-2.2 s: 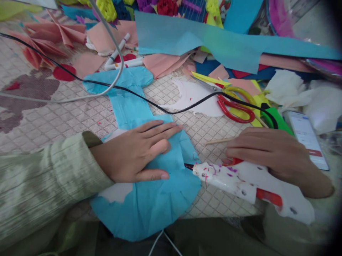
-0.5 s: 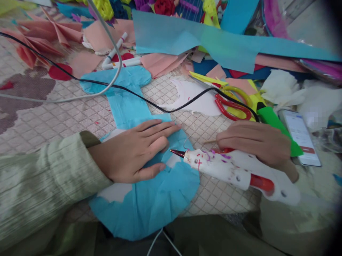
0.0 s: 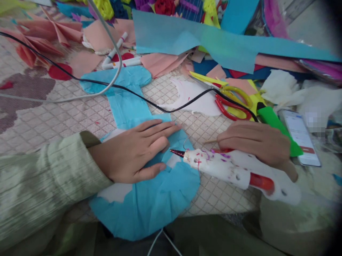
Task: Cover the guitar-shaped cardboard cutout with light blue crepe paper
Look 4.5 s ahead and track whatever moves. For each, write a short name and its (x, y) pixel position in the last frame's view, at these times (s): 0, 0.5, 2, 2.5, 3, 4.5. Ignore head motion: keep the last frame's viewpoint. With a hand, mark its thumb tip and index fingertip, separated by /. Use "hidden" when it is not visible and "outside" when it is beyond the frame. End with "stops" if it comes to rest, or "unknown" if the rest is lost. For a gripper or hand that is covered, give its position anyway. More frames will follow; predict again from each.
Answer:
white hot glue gun: (240, 171) (241, 170) hidden hidden (236, 182) (240, 176)

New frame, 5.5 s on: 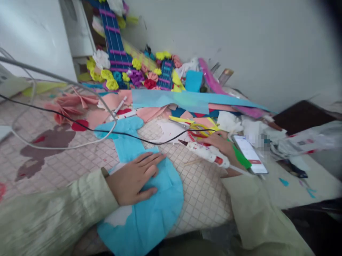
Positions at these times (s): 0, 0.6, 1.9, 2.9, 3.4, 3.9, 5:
white hot glue gun: (207, 152) (179, 130) (175, 139) stops
thin wooden stick: (192, 161) (195, 161) (190, 176) (163, 172) (161, 176) (161, 181) (166, 191)
left hand: (156, 191)/(154, 179) (156, 193)/(154, 181) (157, 191)/(155, 177) (159, 191)/(167, 164) stops
right hand: (205, 143)/(196, 143) (186, 129)/(181, 125) (196, 175)/(192, 175) (174, 171)/(166, 171) (175, 181)/(163, 175) (176, 189)/(165, 181) (182, 199)/(170, 184)

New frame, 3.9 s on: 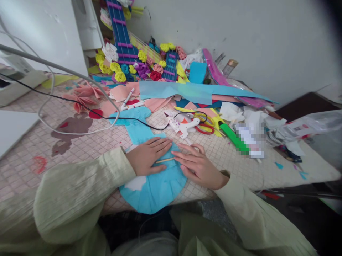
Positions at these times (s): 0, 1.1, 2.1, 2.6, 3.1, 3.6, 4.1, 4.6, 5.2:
thin wooden stick: (168, 160) (174, 165) (178, 175) (161, 179) (161, 176) (160, 180) (167, 175) (172, 178) (178, 185)
left hand: (167, 168)/(173, 146) (168, 170)/(173, 146) (165, 166)/(174, 147) (163, 162)/(172, 144) stops
right hand: (182, 166)/(172, 160) (187, 172)/(177, 159) (189, 168)/(178, 167) (166, 174)/(165, 174) (170, 174)/(161, 173) (173, 170)/(164, 156) (175, 174)/(169, 160) (181, 173)/(175, 164) (187, 166)/(181, 167)

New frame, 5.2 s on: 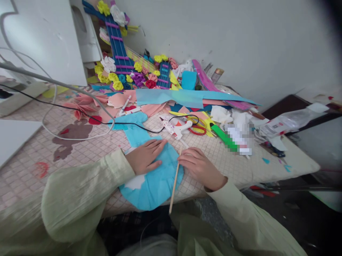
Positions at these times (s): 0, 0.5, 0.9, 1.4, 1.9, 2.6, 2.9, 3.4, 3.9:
thin wooden stick: (175, 182) (194, 153) (216, 146) (216, 146) (216, 146) (216, 146) (216, 146) (216, 146) hidden
right hand: (182, 164)/(177, 166) (213, 154)/(205, 153) (203, 157)/(200, 158) (178, 173)/(172, 165) (176, 174)/(170, 167) (174, 174)/(168, 168) (177, 170)/(170, 165) (181, 166)/(174, 162) (188, 131)/(177, 126)

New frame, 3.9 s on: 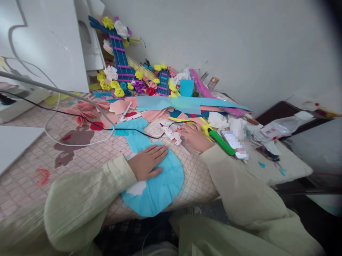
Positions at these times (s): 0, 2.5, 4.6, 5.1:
white hot glue gun: (173, 135) (191, 127) hidden (193, 147)
guitar-shaped cutout covered in light blue crepe paper: (151, 175) (140, 184) stops
left hand: (163, 170)/(168, 152) (153, 155)/(156, 157) (154, 162)/(163, 153) (154, 163)/(157, 165)
right hand: (188, 136)/(177, 132) (182, 132)/(182, 124) unknown

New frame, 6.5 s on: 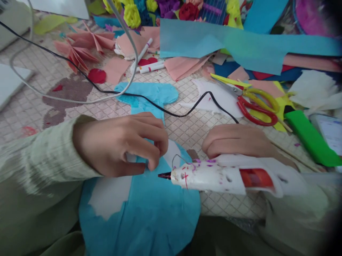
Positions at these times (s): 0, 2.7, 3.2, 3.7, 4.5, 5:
white hot glue gun: (232, 176) hidden (243, 188) (246, 155) (250, 115) (217, 114)
guitar-shaped cutout covered in light blue crepe paper: (141, 185) (147, 181) (148, 180) (150, 179) (143, 185) (143, 176)
left hand: (156, 165)/(147, 178) (151, 161)/(153, 175) (153, 160)/(156, 172) (162, 156)/(168, 162) (180, 144)/(179, 145) (177, 140)/(181, 139)

